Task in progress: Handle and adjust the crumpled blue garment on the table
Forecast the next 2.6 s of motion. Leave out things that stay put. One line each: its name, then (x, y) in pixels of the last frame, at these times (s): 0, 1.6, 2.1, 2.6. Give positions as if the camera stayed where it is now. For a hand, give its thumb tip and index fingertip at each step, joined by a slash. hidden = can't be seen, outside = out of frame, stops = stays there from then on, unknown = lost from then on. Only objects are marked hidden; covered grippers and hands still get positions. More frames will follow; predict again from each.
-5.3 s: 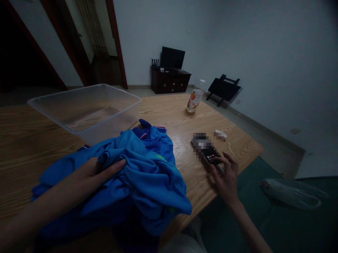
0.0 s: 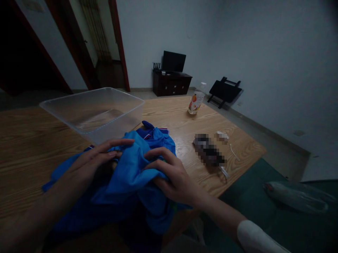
bright blue sports shirt: (126, 184) (129, 177) stops
right hand: (146, 181)/(139, 173) (157, 140)/(155, 142) stops

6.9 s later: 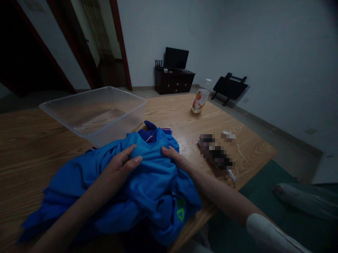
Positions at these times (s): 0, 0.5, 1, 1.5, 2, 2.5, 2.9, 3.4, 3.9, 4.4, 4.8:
bright blue sports shirt: (130, 187) (128, 190) (129, 192) (133, 180) (134, 192) (135, 192) (137, 195) (137, 195) (141, 186) (139, 201) (138, 201)
left hand: (147, 155)/(147, 153) (142, 151)/(138, 151) (145, 157)/(146, 152) (149, 181)/(148, 172) (130, 170)/(129, 181) (141, 173)/(136, 177) (144, 172)/(145, 173) (148, 176)/(152, 163) (145, 179)/(151, 168) (145, 173)/(149, 171) (148, 173)/(150, 169)

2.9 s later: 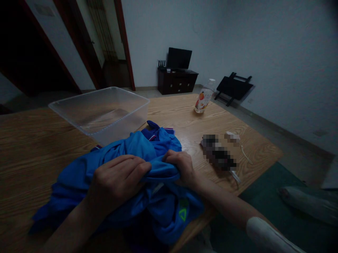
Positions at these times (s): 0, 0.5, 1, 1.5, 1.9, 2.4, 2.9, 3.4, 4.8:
bright blue sports shirt: (141, 191) (141, 191) (145, 182) (142, 197) (142, 197) (140, 196) (137, 194) stops
left hand: (147, 169)/(148, 170) (151, 173)/(155, 161) (149, 176)/(155, 165) (149, 171)/(152, 168) (151, 170)/(154, 167) (151, 172)/(154, 169) (153, 169)/(151, 172) (154, 171)/(152, 173) (152, 168)/(151, 172)
right hand: (164, 174)/(163, 166) (161, 185)/(155, 165) (159, 175)/(154, 169) (158, 177)/(157, 170) (159, 174)/(156, 170) (158, 176)/(158, 169) (156, 174)/(157, 170) (155, 173)/(157, 171) (154, 173)/(155, 168)

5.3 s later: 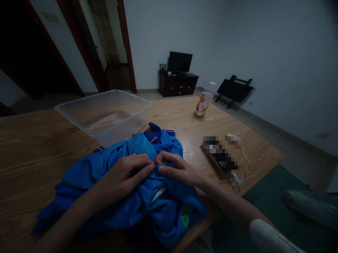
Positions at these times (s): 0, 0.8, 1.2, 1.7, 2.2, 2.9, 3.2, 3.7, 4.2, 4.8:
bright blue sports shirt: (137, 193) (135, 194) (135, 194) (136, 195) (136, 196) (136, 196) (136, 197) (135, 186) (143, 194) (135, 159)
left hand: (154, 167)/(154, 174) (155, 168)/(151, 175) (156, 169)/(153, 175) (157, 172)/(154, 175) (157, 173)/(155, 175) (158, 174)/(155, 175) (157, 176)/(155, 173) (128, 190)/(137, 176) (143, 187)/(139, 188) (155, 188)/(148, 195)
right hand: (157, 171)/(158, 169) (156, 172)/(157, 167) (157, 171)/(157, 167) (157, 174)/(157, 168) (158, 173)/(158, 168) (158, 176)/(157, 168) (158, 176)/(157, 168) (175, 184)/(167, 173) (180, 179)/(183, 185) (180, 168)/(181, 166)

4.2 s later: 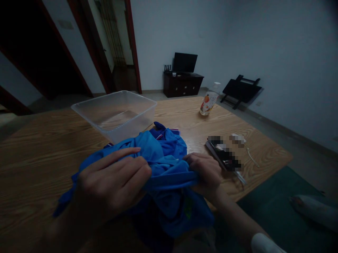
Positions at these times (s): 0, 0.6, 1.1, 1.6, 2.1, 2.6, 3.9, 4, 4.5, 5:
bright blue sports shirt: (151, 182) (144, 152) (145, 174) (146, 180) (137, 157) (139, 165) (128, 154) (125, 156) (148, 177) (145, 187)
left hand: (152, 175)/(148, 176) (162, 177)/(156, 183) (150, 164)/(151, 162) (157, 171)/(158, 171) (168, 185)/(173, 178) (185, 196)/(170, 199) (163, 175)/(164, 182) (166, 182)/(168, 179) (150, 175)/(158, 168) (157, 201)/(165, 175)
right hand: (184, 171)/(187, 177) (184, 161)/(185, 160) (166, 186)/(173, 182) (169, 188)/(174, 187) (178, 173)/(178, 175) (183, 154)/(183, 155) (181, 173)/(174, 176) (179, 179)/(172, 180) (181, 181)/(179, 161) (185, 194)/(187, 201)

